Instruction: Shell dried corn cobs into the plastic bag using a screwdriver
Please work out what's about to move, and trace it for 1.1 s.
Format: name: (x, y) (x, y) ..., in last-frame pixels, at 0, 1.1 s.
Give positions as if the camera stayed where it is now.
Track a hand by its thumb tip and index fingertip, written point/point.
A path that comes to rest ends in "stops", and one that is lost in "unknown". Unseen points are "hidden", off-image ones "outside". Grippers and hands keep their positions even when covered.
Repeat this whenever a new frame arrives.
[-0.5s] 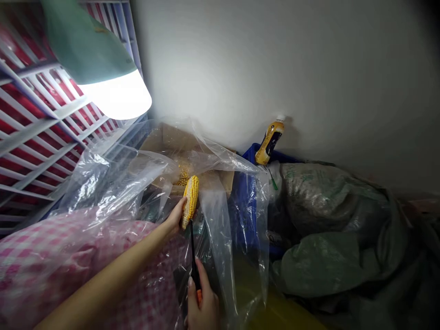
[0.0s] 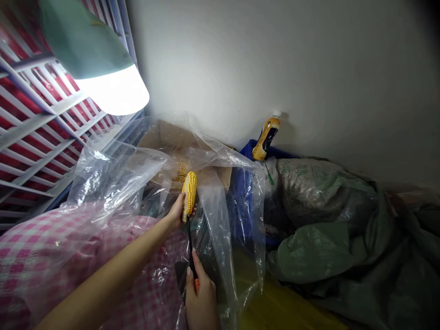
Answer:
orange-handled screwdriver: (192, 262) (187, 248)
right hand: (191, 270)/(191, 251) (184, 262)/(188, 243)

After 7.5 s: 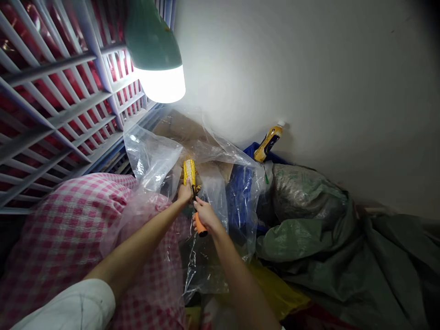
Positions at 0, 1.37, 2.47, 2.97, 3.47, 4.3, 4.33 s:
orange-handled screwdriver: (198, 214) (200, 208) (197, 202) (202, 211) (201, 203) (209, 197) (211, 196)
left hand: (188, 179)/(189, 187) (188, 179)/(187, 186) (187, 179)/(188, 187) (191, 179)/(191, 184) (192, 176)/(193, 185) (195, 185)/(198, 184) (195, 185)/(198, 185)
right hand: (196, 203)/(197, 198) (197, 198)/(196, 195) (195, 202)/(195, 194) (201, 200)/(199, 196) (201, 200)/(199, 192) (208, 201)/(202, 186) (207, 200)/(202, 186)

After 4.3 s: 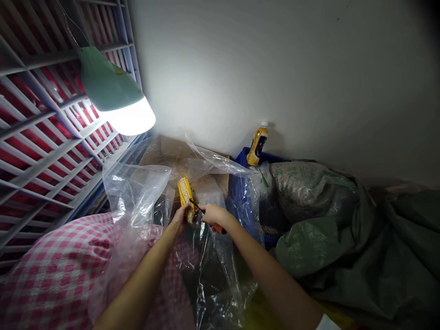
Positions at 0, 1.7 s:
left hand: (191, 206)/(194, 205) (181, 198)/(194, 204)
right hand: (203, 220)/(197, 206) (202, 219)/(196, 218)

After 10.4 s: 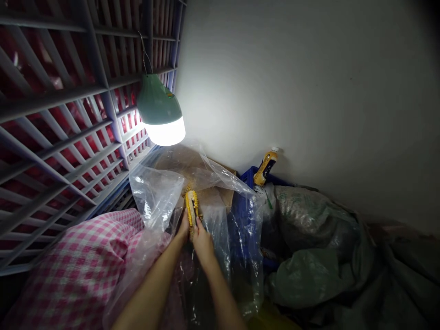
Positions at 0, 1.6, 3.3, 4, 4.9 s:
orange-handled screwdriver: (197, 223) (209, 275) (211, 267) (212, 272) (276, 200)
left hand: (188, 210)/(199, 211) (190, 212)/(201, 212) (198, 209)/(198, 212) (194, 208)/(198, 209) (198, 209)/(202, 211)
right hand: (195, 229)/(196, 220) (209, 282)/(208, 267) (210, 267)/(207, 271) (211, 274)/(208, 284) (279, 203)/(278, 200)

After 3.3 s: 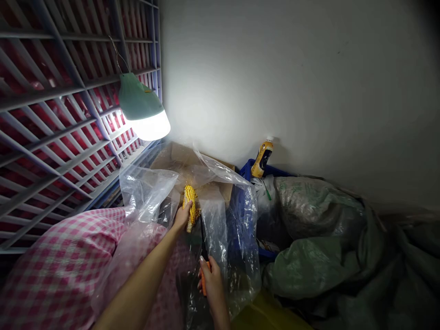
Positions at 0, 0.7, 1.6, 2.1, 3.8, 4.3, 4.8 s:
yellow dried corn cob: (190, 206) (190, 205) (188, 206) (196, 194) (205, 195) (193, 195) (196, 198)
orange-handled screwdriver: (204, 256) (203, 260) (272, 190) (272, 193) stops
left hand: (192, 202)/(193, 206) (188, 201)/(193, 203) (192, 203)/(196, 204) (193, 194)/(197, 194) (196, 192)/(197, 204) (187, 185)/(188, 199) (189, 187)/(189, 200)
right hand: (200, 254)/(200, 260) (199, 260)/(198, 271) (275, 192)/(274, 190) unknown

